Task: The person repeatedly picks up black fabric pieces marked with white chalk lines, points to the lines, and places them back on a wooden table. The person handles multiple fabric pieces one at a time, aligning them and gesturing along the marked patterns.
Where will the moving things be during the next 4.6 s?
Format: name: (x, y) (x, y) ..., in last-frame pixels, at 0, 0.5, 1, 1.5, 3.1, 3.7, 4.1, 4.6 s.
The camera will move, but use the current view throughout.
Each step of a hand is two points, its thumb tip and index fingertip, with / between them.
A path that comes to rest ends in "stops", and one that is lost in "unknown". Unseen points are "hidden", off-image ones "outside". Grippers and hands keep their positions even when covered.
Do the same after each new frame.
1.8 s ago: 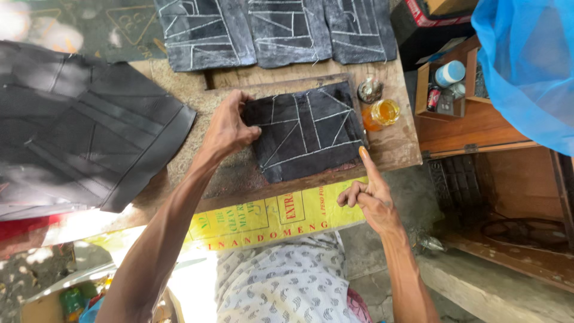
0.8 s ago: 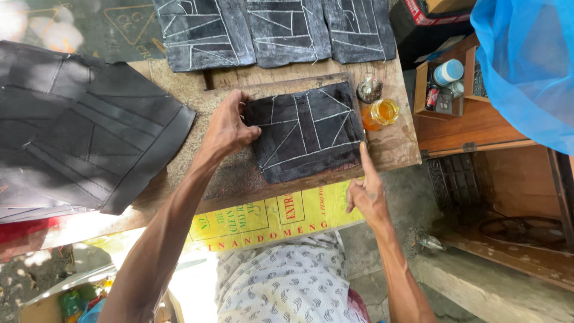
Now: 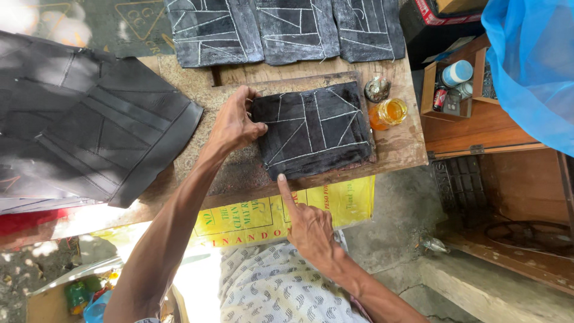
black patchwork fabric piece with white lines: (311, 130) (311, 131) (309, 133) (308, 133) outside outside outside outside
stack of black fabric pieces: (90, 124) (90, 124) (90, 124) (90, 124) (33, 147) (75, 152) (63, 166) (27, 153)
left hand: (264, 129)/(256, 99) (264, 130)/(256, 100) (260, 130)/(256, 97) (264, 131)/(266, 97) outside outside outside outside
right hand: (295, 223)/(287, 177) (292, 216)/(271, 170) (360, 197)/(360, 152) (290, 214)/(268, 171) (124, 116)/(97, 50) (65, 106)/(108, 88) (55, 125)/(81, 90) (220, 72)/(197, 11)

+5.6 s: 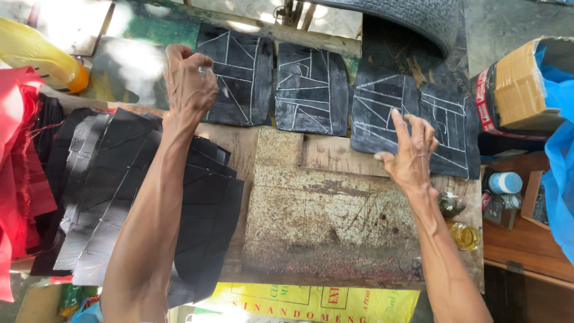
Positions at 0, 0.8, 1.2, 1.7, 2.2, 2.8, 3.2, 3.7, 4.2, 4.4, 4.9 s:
black patchwork fabric piece with white lines: hidden hidden hidden hidden (145, 193) (274, 251) (316, 226) (338, 231) (388, 211) (386, 209) (396, 209)
black patchwork fabric piece with white lines: (384, 114) (390, 104) stops
black patchwork fabric piece with white lines: (450, 133) (457, 143) (459, 125) (451, 117) stops
left hand: (210, 71)/(210, 64) (291, 124)/(303, 95) (300, 126)/(310, 96) (219, 153)/(217, 145) (203, 210)/(144, 185) (269, 252)/(260, 233) (300, 300)/(291, 251) (333, 237)/(332, 192) (365, 232)/(383, 182) (364, 232)/(383, 181) (368, 232)/(390, 178)
right hand: (374, 155)/(393, 109) (449, 192)/(488, 146) (450, 174)/(495, 135) (489, 169)/(522, 136) (406, 240)/(432, 207) (412, 257)/(429, 210) (375, 248)/(399, 206) (431, 259)/(452, 222) (470, 253)/(460, 224) (475, 245)/(464, 222) (517, 274)/(509, 261)

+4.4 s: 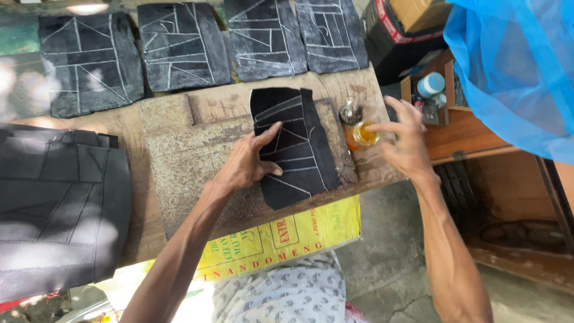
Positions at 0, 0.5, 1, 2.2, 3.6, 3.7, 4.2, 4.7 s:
black patchwork fabric piece with white lines: (293, 146) (303, 143) (304, 145) (304, 142) (307, 142) (304, 139) (304, 141) (292, 157)
left hand: (281, 176)/(280, 120) (286, 174)/(287, 115) (287, 171)/(286, 117) (287, 165)/(288, 114) (287, 165)/(288, 116) (287, 165)/(288, 115) (288, 165)/(285, 115) (260, 192)/(253, 170)
right hand: (386, 148)/(370, 131) (411, 157)/(399, 149) (340, 223)/(348, 179) (314, 224)/(308, 182) (313, 232)/(290, 192) (315, 232)/(291, 194) (313, 228)/(291, 195) (321, 208)/(313, 174)

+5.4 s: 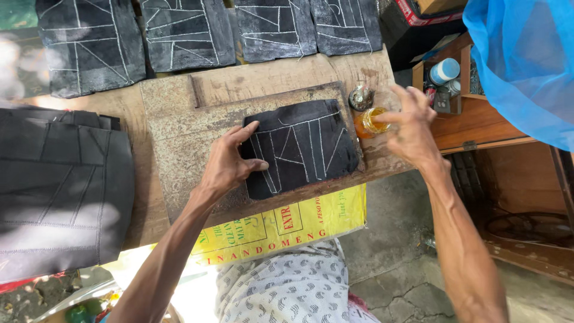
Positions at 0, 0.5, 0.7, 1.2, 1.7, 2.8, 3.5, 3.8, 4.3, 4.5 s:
left hand: (268, 172)/(258, 122) (263, 171)/(264, 125) (261, 170)/(264, 124) (257, 165)/(262, 124) (255, 169)/(259, 127) (257, 169)/(261, 126) (292, 156)/(288, 109) (295, 156)/(290, 105) (294, 158)/(288, 110) (293, 147)/(288, 109)
right hand: (397, 139)/(379, 121) (413, 153)/(396, 143) (379, 188)/(376, 160) (336, 215)/(342, 165) (323, 209)/(330, 165) (280, 238)/(265, 192) (337, 227)/(334, 180) (337, 222)/(337, 175) (285, 231)/(264, 187) (340, 193)/(325, 187)

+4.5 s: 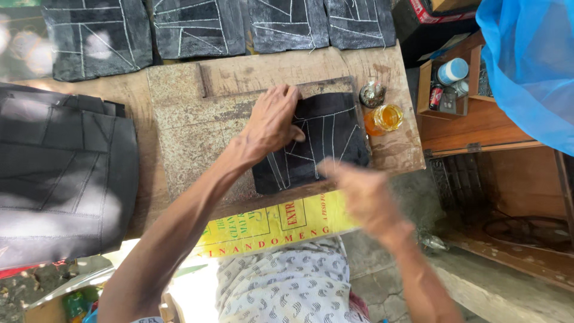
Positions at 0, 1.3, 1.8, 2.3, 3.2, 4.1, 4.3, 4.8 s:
black patchwork fabric piece with white lines: (311, 142) (316, 114) (312, 118) stops
left hand: (299, 135)/(295, 96) (299, 154)/(300, 112) (296, 153)/(297, 114) (289, 151)/(295, 117) stops
right hand: (346, 182)/(331, 176) (427, 164)/(425, 152) (350, 208)/(357, 161) (340, 206)/(345, 158) (323, 215)/(303, 173) (367, 203)/(361, 159) (351, 198)/(356, 152) (321, 217)/(300, 175)

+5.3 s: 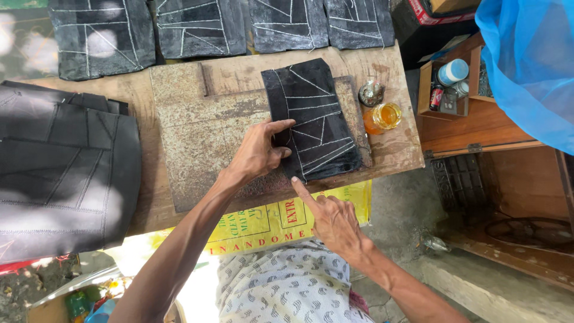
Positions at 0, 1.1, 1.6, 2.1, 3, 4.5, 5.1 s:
black patchwork fabric piece with white lines: (311, 119) (290, 132) (307, 131) (307, 138) stops
left hand: (286, 154)/(293, 118) (258, 124)/(249, 95) (276, 137)/(263, 115) (274, 140)/(255, 115) (275, 140)/(260, 119) (273, 139)/(257, 111) (276, 141)/(256, 109)
right hand: (321, 214)/(297, 177) (402, 135)/(388, 116) (421, 127)/(404, 107) (365, 196)/(367, 153) (324, 201)/(329, 161) (401, 129)/(393, 118) (421, 130)/(424, 127)

